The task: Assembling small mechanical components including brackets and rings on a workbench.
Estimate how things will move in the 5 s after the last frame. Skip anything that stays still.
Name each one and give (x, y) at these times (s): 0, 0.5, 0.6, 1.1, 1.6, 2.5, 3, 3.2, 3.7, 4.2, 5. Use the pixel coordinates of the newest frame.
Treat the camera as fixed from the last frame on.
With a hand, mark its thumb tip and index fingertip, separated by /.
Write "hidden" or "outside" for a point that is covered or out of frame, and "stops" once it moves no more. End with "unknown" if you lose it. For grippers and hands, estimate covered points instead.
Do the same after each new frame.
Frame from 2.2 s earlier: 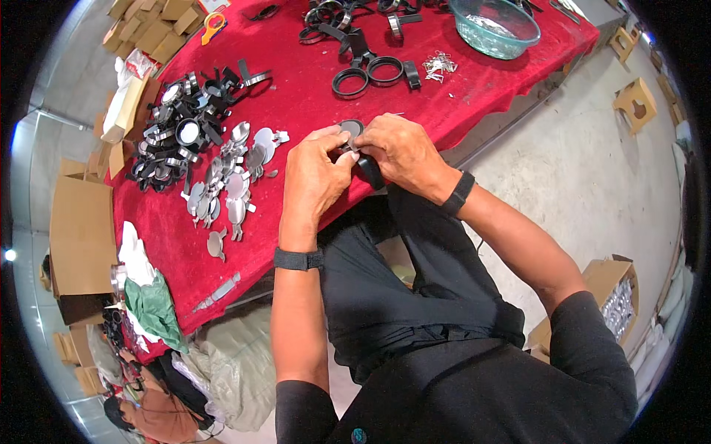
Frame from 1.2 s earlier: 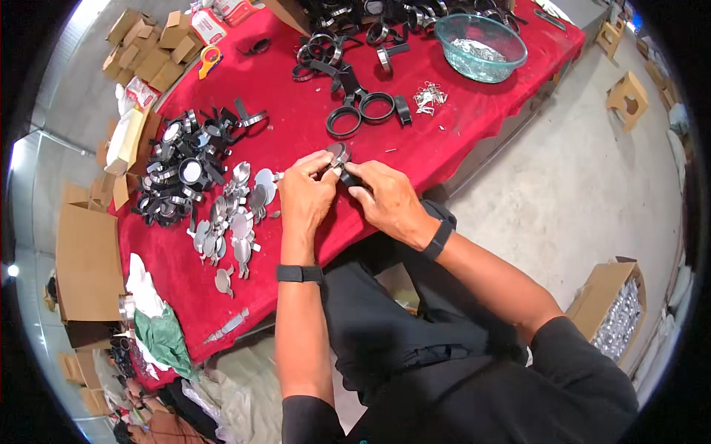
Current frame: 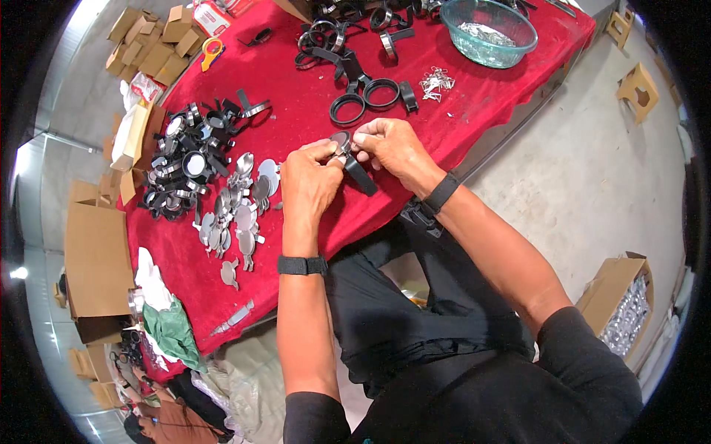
short black plastic handle piece: (409, 97) (409, 97) (409, 97) (409, 97) (409, 97) (409, 97) (409, 97) (409, 97) (409, 97) (409, 97) (385, 99)
left hand: (336, 158)/(331, 145) (338, 161)/(333, 146) (337, 160)/(332, 146) (337, 161)/(332, 145) (337, 161)/(331, 146) (333, 165)/(329, 147) (329, 176)/(324, 152) (331, 174)/(326, 152) (333, 168)/(329, 148) (336, 161)/(332, 147) (370, 172)/(344, 141)
right hand: (353, 136)/(352, 140) (349, 146)/(352, 154) (349, 145)/(352, 154) (348, 145)/(354, 157) (347, 145)/(353, 157) (347, 145)/(352, 155) (346, 153)/(351, 159) (348, 151)/(352, 157) (359, 157)/(351, 152) (355, 169)/(349, 152) (388, 112)/(393, 101)

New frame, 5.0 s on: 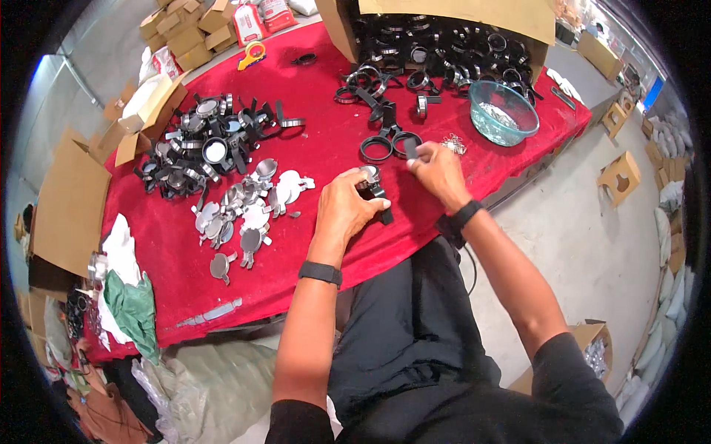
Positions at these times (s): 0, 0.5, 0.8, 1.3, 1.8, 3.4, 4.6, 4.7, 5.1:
black ring bracket with handle: (375, 148) (375, 148) (375, 148) (375, 148) (375, 148) (375, 148) (372, 157) (370, 159) (389, 138)
round metal lid with tab: hidden hidden hidden hidden hidden (237, 196) (272, 204) (274, 204) (296, 208)
short black plastic handle piece: (411, 149) (385, 170) (386, 171) (408, 166) (416, 166) (430, 159) stops
left hand: (387, 205)/(370, 173) (385, 192)/(375, 172) (381, 186)/(376, 171) (393, 201)/(373, 171) (380, 210)/(361, 177) (248, 218)/(239, 210) (248, 212)/(264, 219) (253, 213)/(269, 220) (275, 216)/(291, 224)
right hand: (411, 160)/(416, 153) (384, 183)/(396, 176) (383, 182)/(397, 175) (406, 172)/(414, 173) (418, 161)/(422, 170) (430, 152)/(431, 162) (378, 169)/(378, 161) (378, 166)/(379, 157) (403, 145)/(395, 142)

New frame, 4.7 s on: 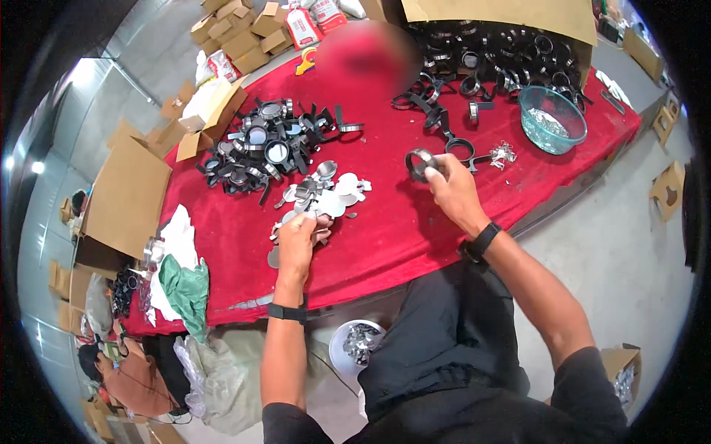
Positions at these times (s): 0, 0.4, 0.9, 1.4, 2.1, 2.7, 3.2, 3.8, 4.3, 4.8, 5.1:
black ring bracket with handle: (421, 165) (438, 146) (422, 202) (398, 189) (398, 189) (407, 197) (408, 205) stops
round metal lid with tab: (330, 205) (351, 209) (369, 197) (397, 195) (462, 195) (468, 219) (426, 192) (407, 194) (409, 194) (412, 195) (405, 193)
left hand: (310, 212)/(325, 219) (330, 216)/(345, 224) (344, 210)/(359, 210) (372, 211)/(382, 213) (429, 226)/(440, 246) (399, 207)/(396, 197) (403, 213)/(400, 206) (414, 208)/(392, 190) (415, 210)/(396, 192) (408, 210)/(403, 196) (395, 202)/(392, 192)
right hand: (429, 173)/(430, 164) (452, 153)/(445, 149) (423, 185)/(427, 201) (418, 167)/(420, 168) (446, 212)/(437, 201) (486, 223)/(487, 217) (446, 194)/(447, 185) (423, 200)/(422, 192) (424, 203)/(425, 197) (420, 184)/(433, 191) (412, 194)/(409, 197)

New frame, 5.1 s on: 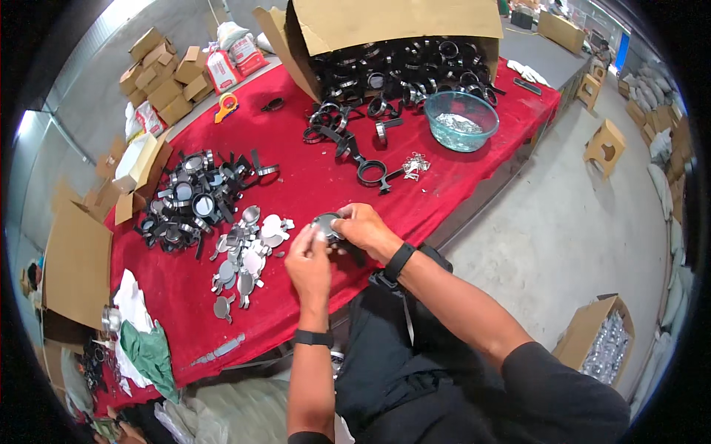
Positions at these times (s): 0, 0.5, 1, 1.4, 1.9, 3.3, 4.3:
black ring bracket with handle: (331, 232) (324, 216) (330, 218) (333, 217) stops
round metal lid with tab: (327, 224) (321, 208) (327, 211) (329, 210) stops
left hand: (318, 235)/(314, 226) (311, 212)/(312, 203) (337, 239)/(322, 212) (342, 239)/(325, 213) (345, 236)/(328, 209) (335, 220)/(333, 209) (330, 220)/(327, 210)
right hand: (333, 224)/(331, 227) (328, 205)/(332, 204) (364, 186)/(368, 187) (423, 158)/(424, 154) (426, 149)/(426, 147) (349, 218)/(341, 213) (434, 180)/(434, 174)

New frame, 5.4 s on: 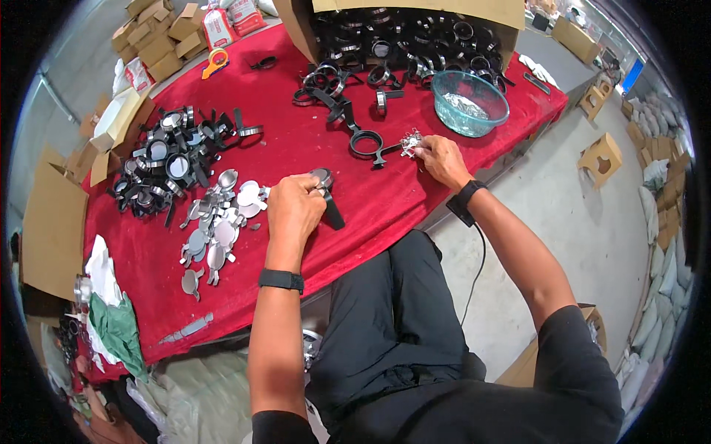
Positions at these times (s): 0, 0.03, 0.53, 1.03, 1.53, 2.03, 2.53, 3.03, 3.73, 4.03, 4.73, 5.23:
left hand: (316, 191)/(315, 178) (316, 191)/(315, 178) (312, 192)/(313, 180) (316, 191)/(314, 179) (312, 194)/(311, 182) (308, 193)/(309, 180) (309, 195)/(309, 180) (308, 195)/(308, 181) (307, 194)/(306, 181) (305, 196)/(304, 181) (301, 203)/(301, 186) (305, 202)/(306, 184)
right hand: (416, 150)/(419, 150) (416, 149)/(419, 149) (391, 190)/(390, 186) (384, 188)/(385, 182) (329, 176)/(325, 180) (323, 182)/(322, 188) (323, 179)/(325, 187) (323, 183)/(325, 189) (322, 182)/(324, 190) (322, 181)/(324, 188) (324, 188)/(327, 194) (324, 189)/(326, 191)

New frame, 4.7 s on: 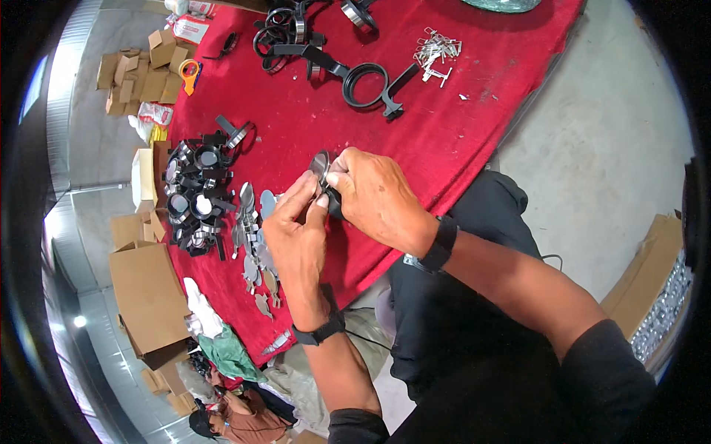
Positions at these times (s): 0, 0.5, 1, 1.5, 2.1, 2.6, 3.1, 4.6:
black ring bracket with handle: (327, 180) (326, 176) (332, 170) (336, 168) (341, 168) (349, 167) (335, 168) (342, 155)
round metal lid with tab: (320, 164) (319, 163) (323, 162) (325, 158) (331, 159) (333, 159) (324, 162) (329, 144)
short black plastic handle piece: (398, 90) (398, 90) (398, 90) (398, 90) (401, 84) (346, 145) (334, 164) hidden
left hand: (319, 201)/(312, 177) (322, 200)/(315, 175) (326, 192)/(319, 169) (329, 179)/(322, 162) (365, 184)/(329, 158) (368, 177)/(330, 155) (346, 182)/(333, 157) (359, 163)/(340, 138)
right hand: (335, 175)/(345, 177) (333, 181)/(337, 179) (345, 190)/(336, 182) (347, 169)/(338, 150) (397, 83)/(410, 75) (368, 152)/(351, 128) (345, 168)/(348, 152) (353, 160)/(364, 145)

